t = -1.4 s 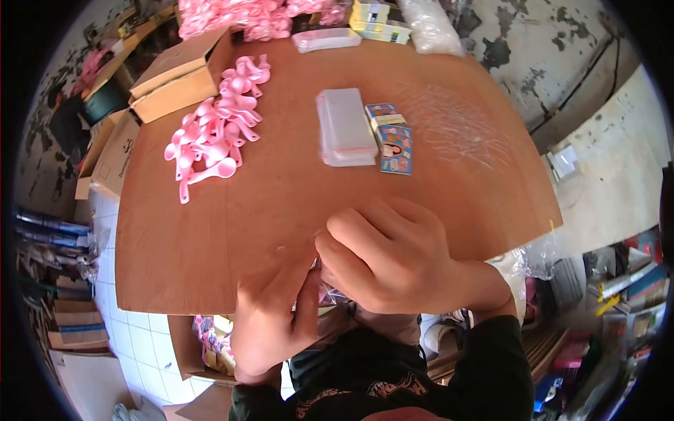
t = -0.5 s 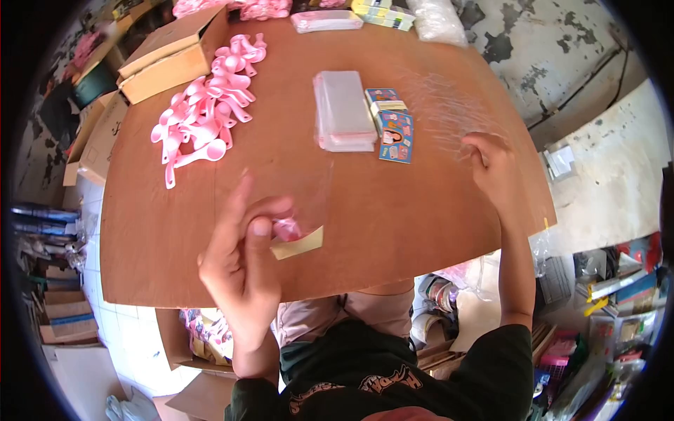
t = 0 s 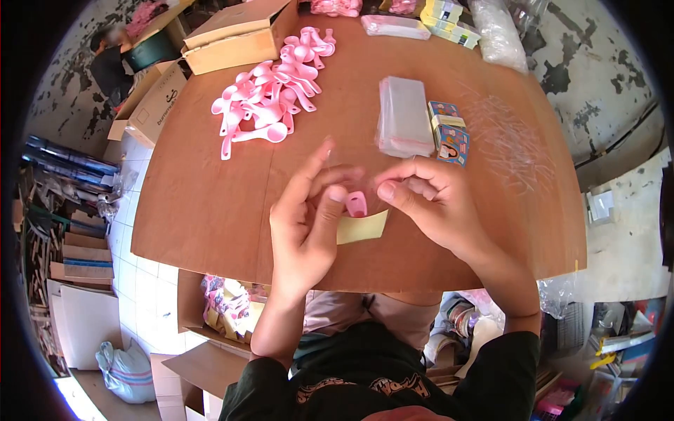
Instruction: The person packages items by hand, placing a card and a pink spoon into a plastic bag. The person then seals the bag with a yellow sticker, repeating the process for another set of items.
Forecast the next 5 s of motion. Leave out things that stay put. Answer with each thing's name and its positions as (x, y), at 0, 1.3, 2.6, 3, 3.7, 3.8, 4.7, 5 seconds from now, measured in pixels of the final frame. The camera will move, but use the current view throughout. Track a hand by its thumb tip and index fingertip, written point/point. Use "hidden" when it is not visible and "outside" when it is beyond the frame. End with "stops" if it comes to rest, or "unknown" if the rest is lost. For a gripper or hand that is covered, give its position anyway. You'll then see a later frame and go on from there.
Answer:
clear bag packed with card and pink spoon: (358, 208) (349, 246) hidden hidden hidden hidden hidden hidden
clear plastic bag: hidden hidden (402, 112) (402, 112) (403, 116) (402, 116) (321, 196) (310, 193)
left hand: (337, 184)/(330, 145) (337, 223)/(338, 215) (363, 294)/(379, 276) (388, 248)/(396, 223) (381, 243)/(386, 221) (381, 245)/(386, 223) (332, 201)/(340, 179) (311, 196)/(321, 174)
right hand: (384, 190)/(377, 180) (375, 225)/(369, 213) (411, 126)/(412, 126) (407, 132)/(410, 135) (411, 131)/(410, 134) (411, 130)/(413, 136) (437, 169)/(445, 162) (463, 154)/(470, 154)

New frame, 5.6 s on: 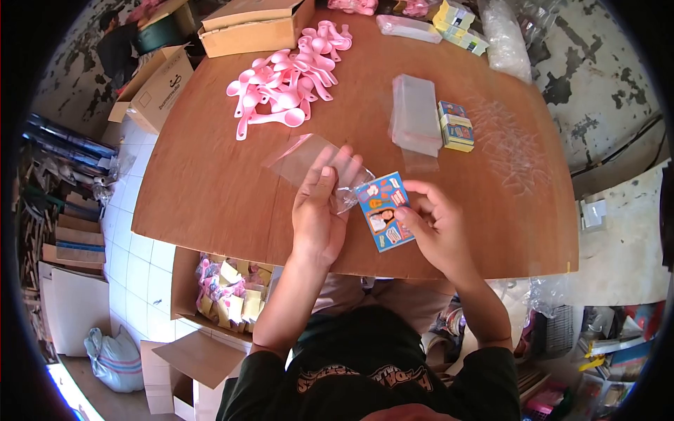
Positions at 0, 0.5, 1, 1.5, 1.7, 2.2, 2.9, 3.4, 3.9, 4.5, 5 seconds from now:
clear plastic bag: (318, 171) (318, 176) (313, 180) (315, 179) (328, 182) (353, 191) (358, 195) (347, 206) (342, 209) (310, 214) (307, 206)
blue printed card with yellow back: (386, 212) (367, 208) (363, 207) (363, 207) (362, 214) (359, 196) (356, 193) (350, 212) (334, 202) (284, 200) (280, 189)
pink plastic spoon: hidden hidden hidden hidden hidden hidden hidden hidden hidden (318, 82) (387, 140)
left hand: (327, 169)/(334, 149) (327, 173)/(331, 152) (316, 174)/(320, 155) (326, 176)/(324, 153) (335, 178)/(339, 159) (359, 184)/(371, 174) (385, 214)/(386, 188) (338, 190)/(344, 168) (339, 197)/(347, 176) (281, 186)/(290, 168) (263, 169)/(279, 157)
right hand: (398, 211)/(400, 190) (379, 205)/(381, 185) (378, 200)/(376, 182) (378, 201)/(376, 184) (376, 207)/(373, 192) (388, 216)/(391, 191) (392, 214)/(399, 189) (378, 227)/(371, 224) (374, 211)/(377, 205) (324, 96)/(325, 88) (419, 127)/(414, 115)

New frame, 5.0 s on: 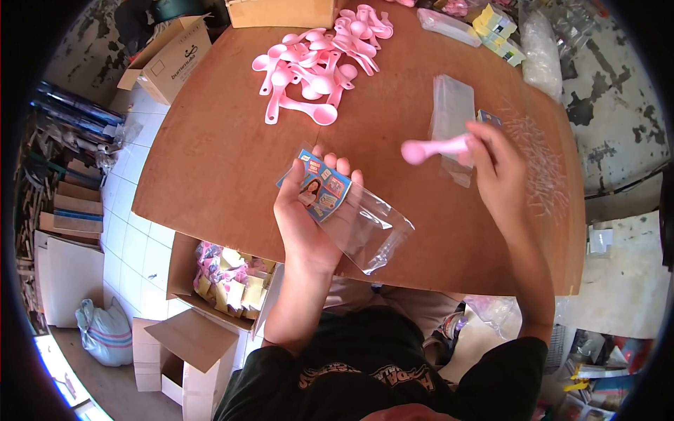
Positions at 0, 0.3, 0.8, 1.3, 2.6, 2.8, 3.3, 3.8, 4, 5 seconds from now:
clear plastic bag: (345, 210) (360, 205) (374, 211) (393, 219) (471, 246) (466, 260) (447, 214) (464, 211) (452, 208) (407, 225)
blue printed card with yellow back: (314, 186) (329, 184) (344, 191) (371, 194) hidden hidden hidden hidden (442, 231) (400, 232)
pink plastic spoon: (437, 148) (440, 247) (429, 244) (412, 230) (463, 262) (455, 270) (434, 220) (460, 223) (450, 213) (425, 202)
left hand: (297, 162)/(317, 150) (302, 158)/(325, 152) (324, 165)/(349, 154) (361, 171)/(385, 164) (464, 230)/(472, 216) (454, 239)/(465, 230) (410, 202)/(411, 193) (440, 195)/(441, 183) (442, 194)/(440, 166) (376, 196)/(396, 189)
right hand: (473, 142)/(470, 127) (479, 264)/(482, 262) (465, 275)/(469, 275) (445, 258)/(451, 255) (494, 225)/(503, 214) (496, 230)/(500, 227) (549, 153)/(548, 154) (518, 187)/(517, 169) (449, 227)/(446, 193) (442, 206)/(431, 202)

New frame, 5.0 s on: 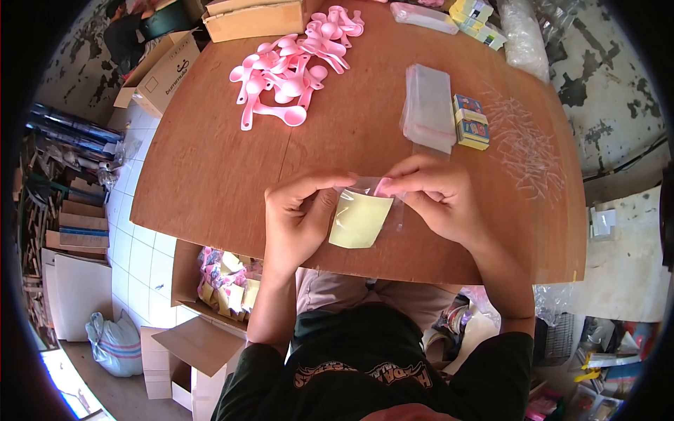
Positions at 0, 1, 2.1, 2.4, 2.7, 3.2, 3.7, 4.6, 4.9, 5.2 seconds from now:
clear plastic bag: (365, 213) (330, 255) hidden hidden hidden hidden hidden hidden hidden hidden
blue printed card with yellow back: (359, 220) (324, 263) hidden hidden hidden hidden hidden hidden hidden hidden
pink plastic spoon: (382, 187) (351, 235) hidden hidden hidden hidden hidden hidden hidden hidden
bunch of thin clear plastic strips: (524, 149) (524, 149) (529, 132) (516, 112) (510, 119) (554, 152) (578, 295) hidden hidden hidden
left hand: (333, 186)/(350, 178) (322, 263)/(314, 229) (266, 295)/(255, 282) (266, 301)/(257, 290) (257, 293)/(250, 286) (243, 282)/(240, 275) (337, 300)/(340, 295) (502, 314)/(517, 298) stops
right hand: (403, 190)/(386, 187) (389, 248)/(386, 205) (486, 125)/(509, 103) (481, 97)/(489, 86) (489, 103)/(493, 105) (568, 127)/(561, 140) (601, 279)/(591, 292) (503, 259)/(496, 261) stops

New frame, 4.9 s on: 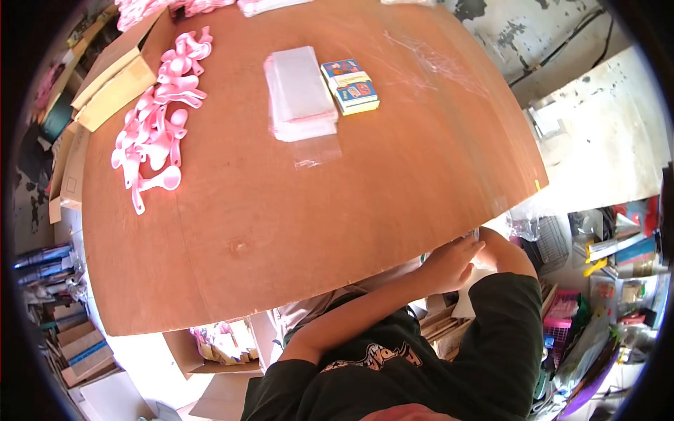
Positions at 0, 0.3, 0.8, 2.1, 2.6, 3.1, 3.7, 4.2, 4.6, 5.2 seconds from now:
left hand: (471, 265)/(483, 242) (471, 266)/(481, 243) (471, 266)/(482, 244) (469, 265)/(478, 246) (468, 260)/(476, 240) (467, 261)/(476, 241) (466, 262)/(476, 243) (465, 269)/(475, 252) (407, 292)/(417, 272) (302, 299)/(310, 287)
right hand: (448, 200)/(443, 206) (448, 199)/(444, 204) (448, 200)/(445, 204) (458, 215)/(454, 216) (461, 218)/(457, 219) (461, 221)/(457, 221) (476, 230)/(473, 230) (530, 221)/(523, 228) (482, 83)/(472, 87) (397, 97)/(389, 76)

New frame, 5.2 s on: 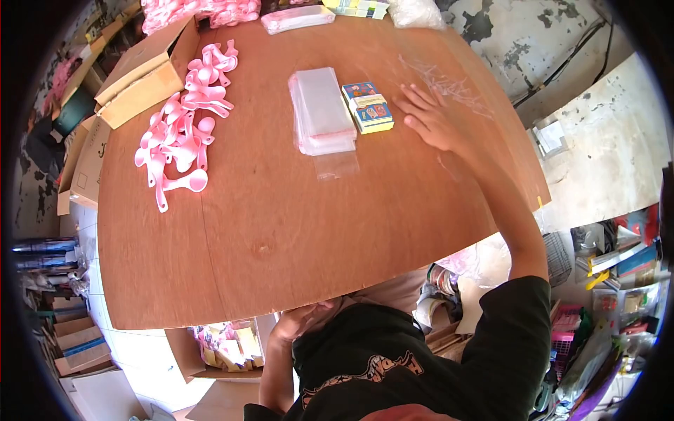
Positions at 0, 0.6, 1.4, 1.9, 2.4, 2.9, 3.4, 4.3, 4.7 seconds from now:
clear plastic bag: (336, 165) (336, 165) (336, 165) (336, 165) (336, 165) (336, 165) (336, 165) (320, 212) (312, 213)
left hand: (315, 305)/(323, 294) (289, 299)/(305, 287) (282, 286)/(305, 274) (285, 292)/(306, 278) (280, 289)/(305, 277) (283, 293)/(306, 282) (354, 337)/(364, 319) (317, 226)/(333, 208) (305, 227)/(306, 202)
right hand: (409, 119)/(403, 98) (370, 80)/(362, 68) (430, 149)/(434, 122) (426, 73)/(426, 62) (458, 58)/(447, 78) (482, 65)/(474, 77) (398, 106)/(394, 96) (374, 135)/(377, 126) (394, 131)/(390, 120)

